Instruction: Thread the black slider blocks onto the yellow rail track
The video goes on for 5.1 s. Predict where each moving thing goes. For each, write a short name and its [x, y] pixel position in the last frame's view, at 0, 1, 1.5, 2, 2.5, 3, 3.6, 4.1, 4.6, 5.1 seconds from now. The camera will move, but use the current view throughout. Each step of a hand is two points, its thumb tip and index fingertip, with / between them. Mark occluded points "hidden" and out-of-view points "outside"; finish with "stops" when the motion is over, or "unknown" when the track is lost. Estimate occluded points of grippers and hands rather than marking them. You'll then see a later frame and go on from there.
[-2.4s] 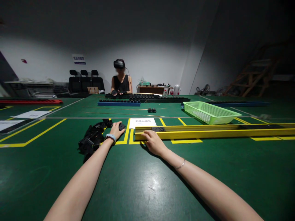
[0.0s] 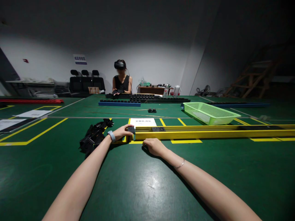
black slider block: [131, 130] [131, 130] [131, 130] [132, 129] [131, 129] [132, 130] [133, 130] [136, 130] stops

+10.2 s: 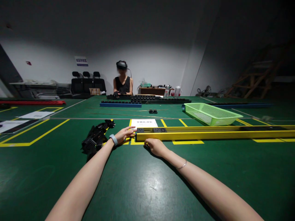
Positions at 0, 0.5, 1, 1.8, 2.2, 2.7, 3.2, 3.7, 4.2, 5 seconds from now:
black slider block: [141, 131] [141, 131] [142, 131] [143, 130] [145, 131] [148, 130] [149, 130] [150, 131] [134, 131] [134, 131]
left hand: [134, 132]/[136, 127] [134, 133]/[136, 128] [136, 134]/[138, 129] [136, 134]/[137, 132] [136, 134]/[138, 132] [136, 134]/[139, 131] [136, 135]/[139, 132] [138, 136]/[140, 135] [144, 139]/[142, 140] [135, 140]/[134, 141]
right hand: [150, 146]/[145, 146] [151, 146]/[145, 146] [150, 146]/[145, 146] [149, 142]/[144, 137] [149, 142]/[144, 136] [151, 140]/[146, 133] [150, 139]/[146, 132] [151, 139]/[148, 130] [158, 140]/[156, 130] [152, 141]/[149, 131]

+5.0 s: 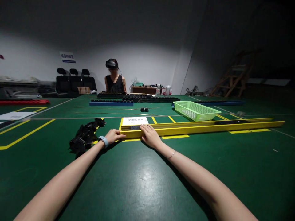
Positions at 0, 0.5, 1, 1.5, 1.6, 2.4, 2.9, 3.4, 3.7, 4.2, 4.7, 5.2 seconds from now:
pair of black slider blocks: [145, 127] [135, 128] [135, 127] [136, 127] [135, 128] [141, 127] [148, 127] [152, 126] [154, 126] [161, 126] [165, 126] [165, 126]
yellow rail track: [196, 128] [188, 128] stops
left hand: [126, 136]/[125, 137] [121, 136]/[120, 132] stops
right hand: [143, 136]/[139, 127] [133, 137]/[128, 129] [133, 137]/[128, 128] [136, 135]/[132, 128] [134, 135]/[132, 128] [136, 134]/[139, 129] [141, 134]/[143, 129] [144, 133]/[146, 129] [146, 133]/[148, 129] [155, 132]/[156, 128] [158, 131]/[160, 128] [159, 132]/[160, 127]

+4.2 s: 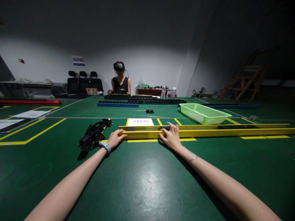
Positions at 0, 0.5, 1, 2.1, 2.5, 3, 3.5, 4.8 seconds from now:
pair of black slider blocks: [167, 128] [171, 128] [172, 128] [172, 129] [172, 128] [179, 128] [187, 128] [203, 128]
right hand: [161, 134]/[162, 130] [165, 133]/[166, 130] [166, 134]/[166, 130] [166, 135]/[166, 132] [166, 135]/[167, 132] [173, 136]/[174, 132] [181, 136]/[182, 131] [198, 135]/[198, 131]

